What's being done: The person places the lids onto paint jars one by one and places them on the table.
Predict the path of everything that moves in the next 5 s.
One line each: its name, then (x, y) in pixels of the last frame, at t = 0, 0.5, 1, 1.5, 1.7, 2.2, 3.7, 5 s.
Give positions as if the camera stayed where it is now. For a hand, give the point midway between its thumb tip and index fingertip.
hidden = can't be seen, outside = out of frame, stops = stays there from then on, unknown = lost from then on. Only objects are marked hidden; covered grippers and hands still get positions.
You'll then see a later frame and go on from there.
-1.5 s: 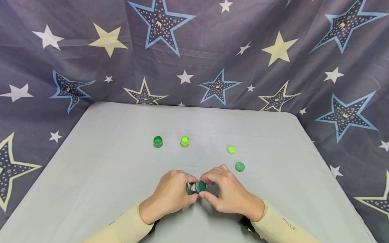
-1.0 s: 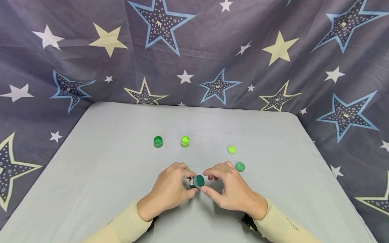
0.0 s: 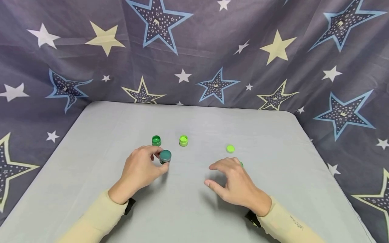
dark teal paint jar with lid: (165, 157) (147, 148) (134, 145) (127, 146) stops
left hand: (161, 160) (144, 151) (131, 146) (125, 146) (123, 148) (132, 143) (153, 143) (152, 144)
right hand: (202, 175) (208, 173) (211, 173) (212, 174) (212, 174) (211, 174) (210, 175) (215, 169)

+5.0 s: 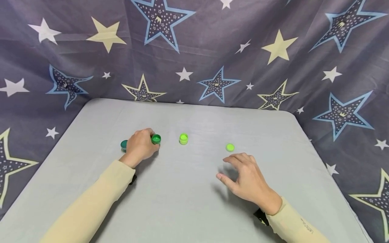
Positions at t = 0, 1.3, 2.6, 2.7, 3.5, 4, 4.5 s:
green paint jar: (156, 139) (167, 148) (176, 157) (176, 157) (181, 161) (182, 164) (186, 165)
green jar lid: hidden (238, 164) (238, 164) (238, 164) (231, 162) (225, 162) (222, 163)
left hand: (152, 142) (164, 150) (173, 159) (173, 159) (177, 164) (179, 167) (181, 168)
right hand: (216, 168) (224, 161) (231, 167) (231, 166) (224, 161) (218, 162) (215, 164)

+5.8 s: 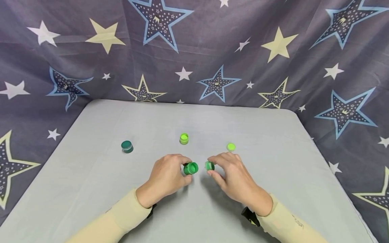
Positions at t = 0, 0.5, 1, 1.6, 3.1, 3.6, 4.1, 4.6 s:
green jar lid: (210, 166) (206, 167) (202, 169) (200, 172) stops
left hand: (187, 171) (187, 172) (188, 174) (189, 177) stops
right hand: (202, 166) (199, 168) (196, 170) (193, 173) (191, 176) stops

